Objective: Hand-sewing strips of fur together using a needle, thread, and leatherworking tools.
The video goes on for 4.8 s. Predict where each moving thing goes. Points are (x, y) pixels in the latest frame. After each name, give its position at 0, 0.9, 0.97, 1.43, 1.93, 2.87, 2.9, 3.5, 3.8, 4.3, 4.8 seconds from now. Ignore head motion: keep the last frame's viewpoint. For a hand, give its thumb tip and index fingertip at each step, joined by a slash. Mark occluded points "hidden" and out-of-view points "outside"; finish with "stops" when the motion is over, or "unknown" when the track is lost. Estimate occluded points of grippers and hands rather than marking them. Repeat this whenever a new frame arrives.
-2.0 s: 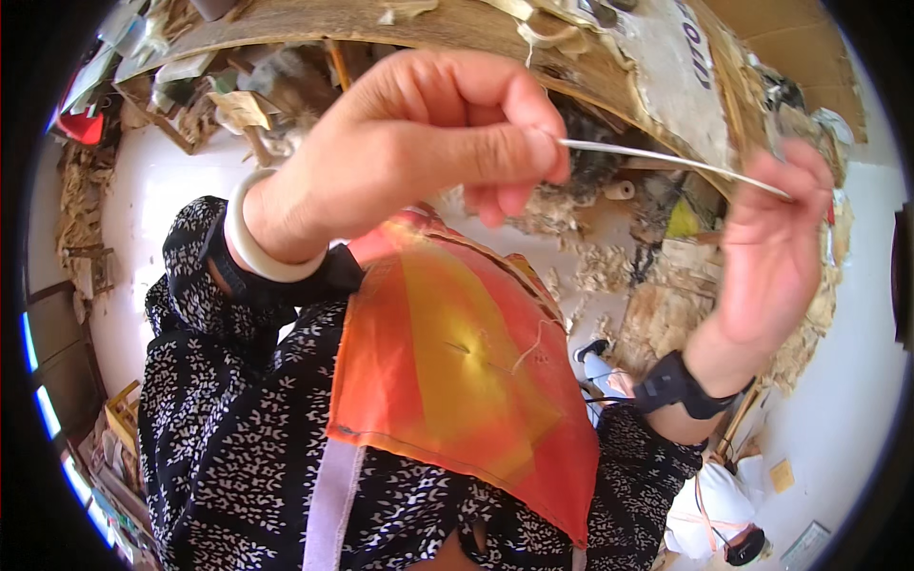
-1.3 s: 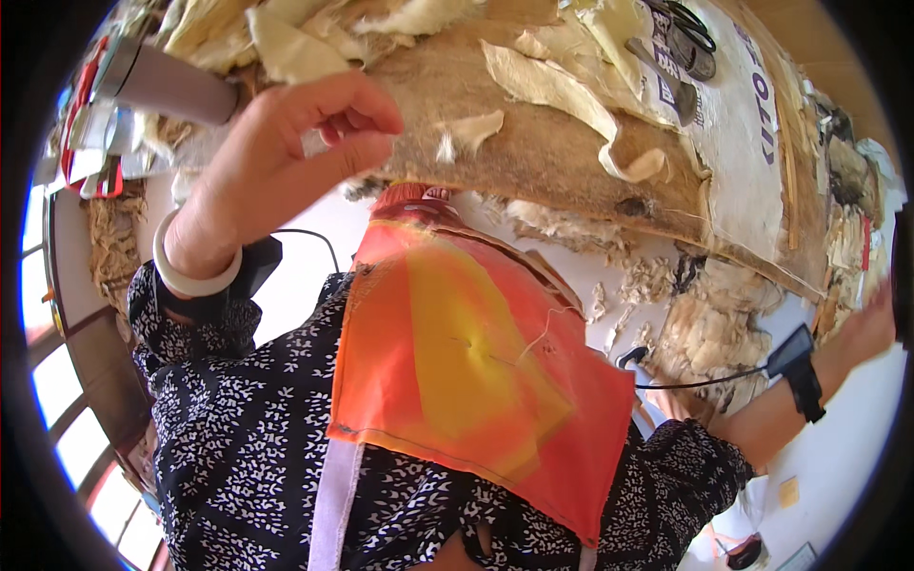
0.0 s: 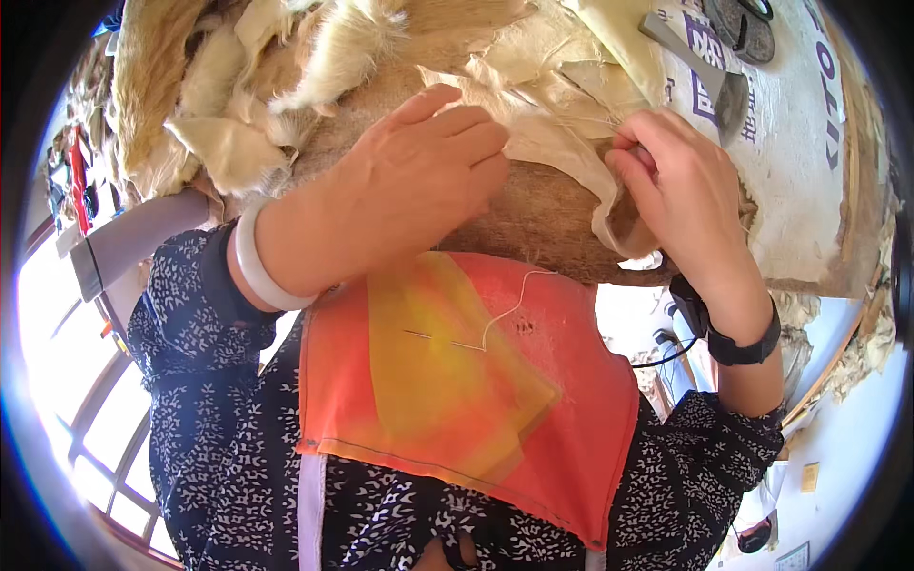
sewing needle with white thread: (614, 126) hidden hidden hidden (507, 110) (500, 107) (499, 108) (495, 110) stops
long cream fur strip with curled end: (550, 143) (528, 136) (531, 137) (519, 143) (486, 150) (464, 142) (463, 143) (455, 145) (459, 147) (467, 152) (474, 146)
left hand: (443, 205)/(501, 156) (445, 132)/(479, 79) (449, 128)/(482, 76) (449, 130)/(496, 104) (436, 148)/(465, 117) (431, 115)/(464, 90) (433, 116)/(466, 91) (423, 129)/(462, 100) (428, 128)/(461, 110) (430, 140)/(444, 131) (433, 117)/(450, 104)
right hand: (614, 158)/(631, 155) (601, 197)/(592, 170) (600, 194)/(590, 163) (581, 185)/(565, 153) (521, 121)/(514, 102) (504, 124)/(510, 96) (501, 126)/(507, 95) (490, 135)/(502, 102) (491, 135)/(505, 104) (515, 126)/(489, 105) (499, 127)/(498, 111)

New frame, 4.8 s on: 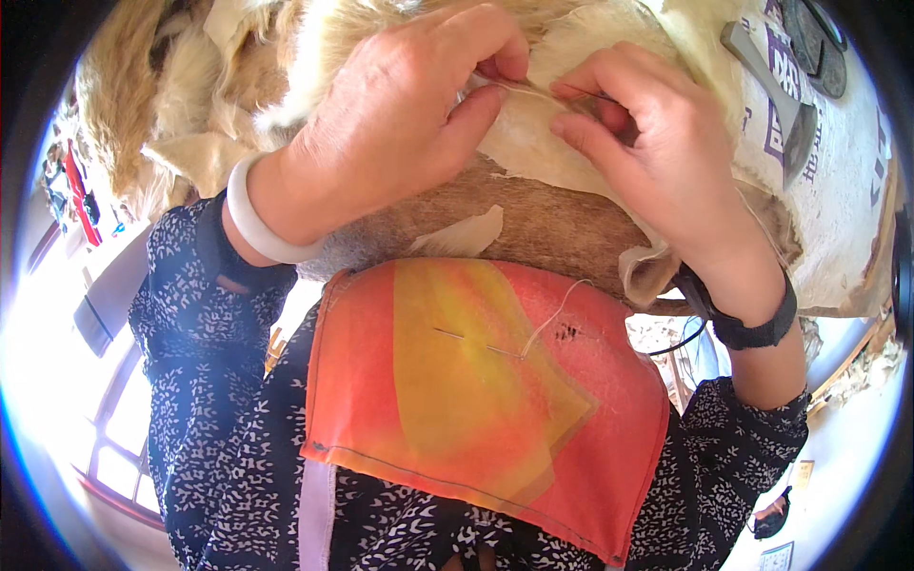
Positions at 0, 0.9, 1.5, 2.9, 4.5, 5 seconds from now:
sewing needle with white thread: (568, 100) (546, 80) (559, 26) (479, 60) hidden hidden
long cream fur strip with curled end: (540, 147) (533, 132) (567, 133) (506, 128) (588, 163) (590, 161)
left hand: (484, 97)/(508, 80) (514, 78)/(525, 64) (514, 85)/(519, 75) (510, 61)/(529, 44) (541, 106)/(545, 93) (532, 104)/(540, 95)
right hand: (575, 118)/(575, 96) (559, 94)/(572, 90) (605, 47)/(586, 37) (513, 81)/(512, 74) unknown

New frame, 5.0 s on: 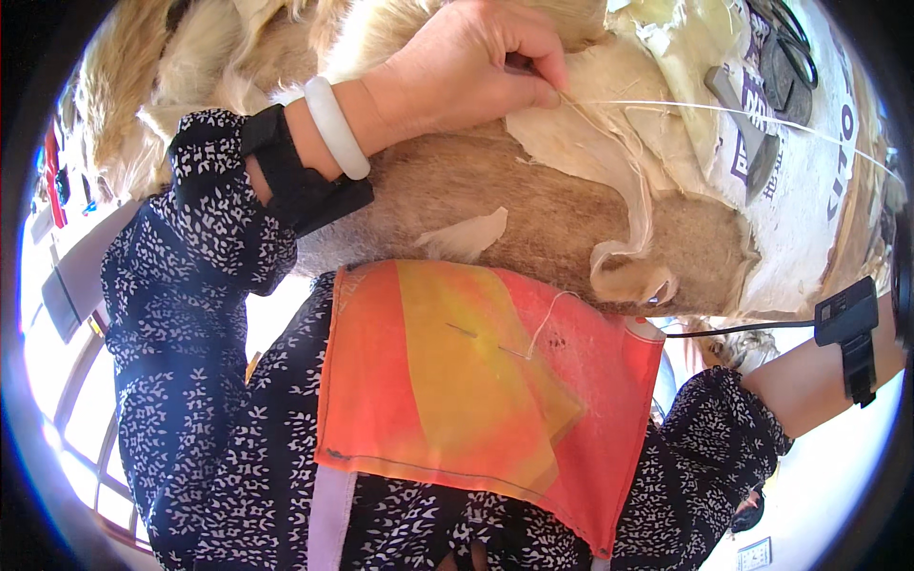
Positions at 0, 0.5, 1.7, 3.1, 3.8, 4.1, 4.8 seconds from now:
sewing needle with white thread: hidden (700, 106) (594, 96) (762, 139) (602, 95) (604, 97) (602, 130)
long cream fur strip with curled end: (586, 148) (588, 152) (571, 145) (609, 169) (606, 170) (607, 172) (581, 166)
left hand: (536, 96)/(545, 88) (544, 102)/(553, 93) (555, 98)/(563, 89) (574, 122)/(576, 108) (572, 125)/(575, 111) (572, 127)/(575, 113) (570, 133)/(573, 120)

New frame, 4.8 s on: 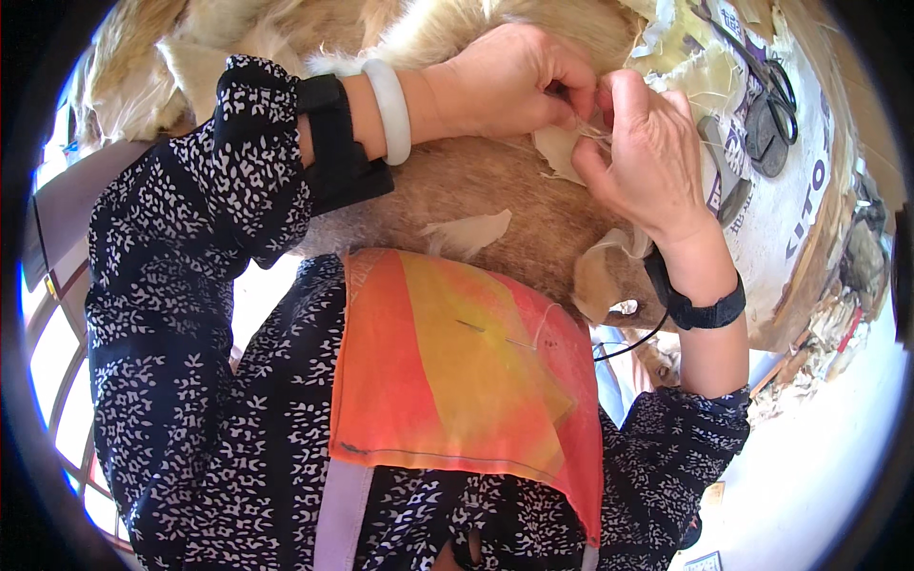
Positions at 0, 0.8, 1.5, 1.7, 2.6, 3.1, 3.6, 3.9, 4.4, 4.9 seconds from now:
sewing needle with white thread: (597, 123) (656, 116) (738, 141) (753, 170) (656, 141) (623, 113) (612, 103) (604, 95) (599, 90) (593, 122)
long cream fur strip with curled end: (568, 154) (582, 157) (593, 160) (594, 162) (587, 160) (592, 162) (597, 165) (596, 166) (597, 166) (573, 154)
left hand: (562, 121)/(568, 108) (559, 106)/(567, 94) (560, 114)/(558, 100) (557, 114)/(556, 100) (543, 108)/(550, 101) (554, 114)/(561, 102) (560, 118)/(570, 108) (564, 118)/(570, 107) (568, 121)/(577, 109) (561, 117)/(574, 110)
right hand: (594, 131)/(609, 105) (526, 153)/(523, 148) (896, 238)/(896, 227) (891, 256)/(898, 259) (694, 135)/(690, 109) (643, 114)/(648, 121) (627, 100)/(629, 98) (622, 110)/(619, 101) (614, 107)/(616, 100) (589, 133)/(609, 99)

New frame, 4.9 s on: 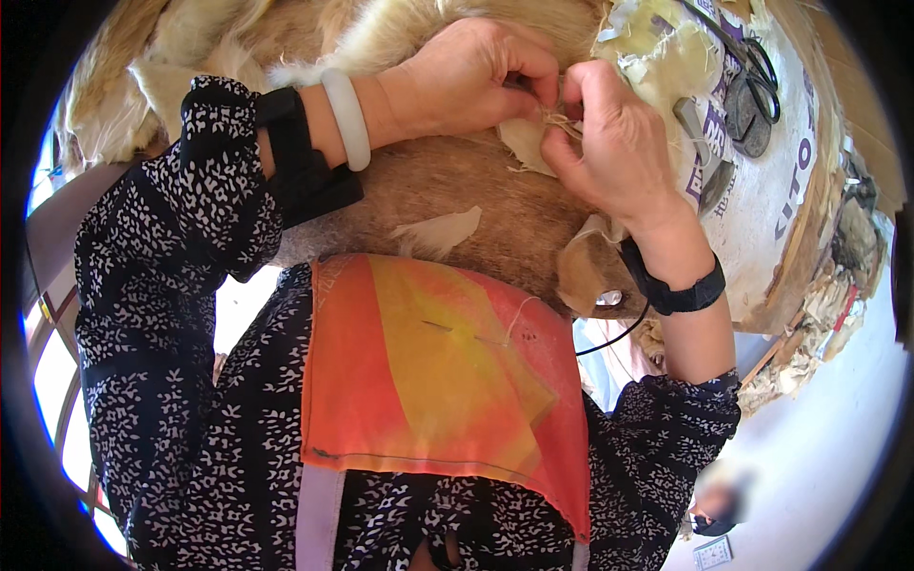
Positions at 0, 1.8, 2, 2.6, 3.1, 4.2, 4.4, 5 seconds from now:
sewing needle with white thread: (557, 111) (740, 69) (688, 77) (578, 108) (566, 96) (800, 273) (812, 258) (746, 323)
long cream fur strip with curled end: (537, 146) (558, 144) (564, 145) (553, 141) (553, 160) (587, 113) (517, 97) (436, 121)
left hand: (524, 108)/(537, 100) (536, 98)/(541, 85) (538, 95)/(544, 83) (559, 102)/(563, 89) (551, 106)/(550, 93) (496, 93)/(539, 80) (432, 82)/(448, 75) (522, 273)/(557, 237)

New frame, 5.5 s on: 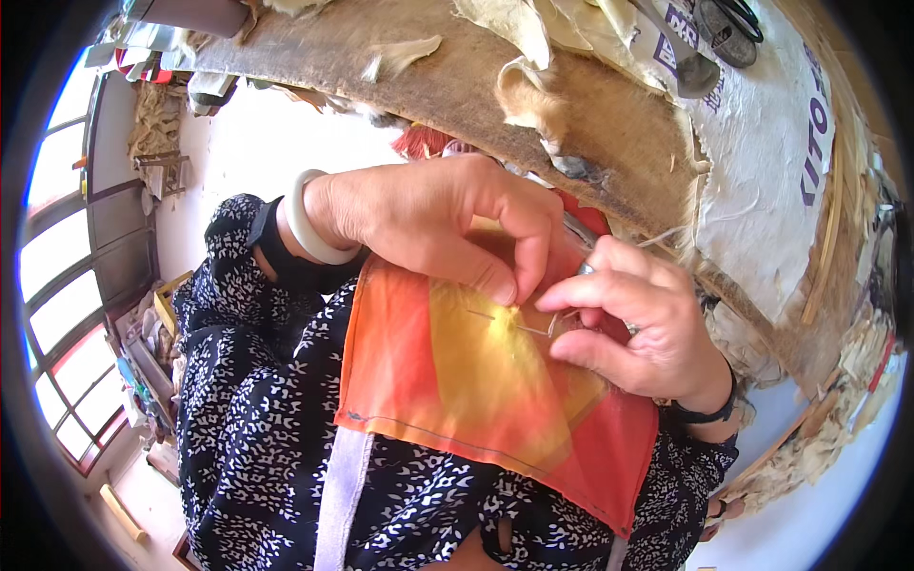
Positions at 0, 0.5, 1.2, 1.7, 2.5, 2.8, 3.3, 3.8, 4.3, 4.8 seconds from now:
sewing needle with white thread: (650, 241) (552, 277) (320, 352) (409, 331) (564, 448) (595, 481) (548, 420) (569, 378) (558, 352) (540, 350)
left hand: (514, 308)/(511, 305) (414, 312)/(405, 301) (271, 329)/(304, 314) (247, 376)/(290, 385) (266, 384)/(298, 383) (261, 380)/(285, 377) (250, 368)/(282, 368) (221, 348)/(266, 338) (233, 336)/(274, 312) (221, 338)/(271, 298)
right hand: (561, 334)/(557, 313) (446, 370)/(434, 342) (349, 427)/(379, 361) (454, 432)/(486, 377) (592, 554)/(615, 549) outside (594, 519)/(606, 511) (616, 504)/(628, 497) (619, 482)/(628, 468) (597, 463)/(605, 452)

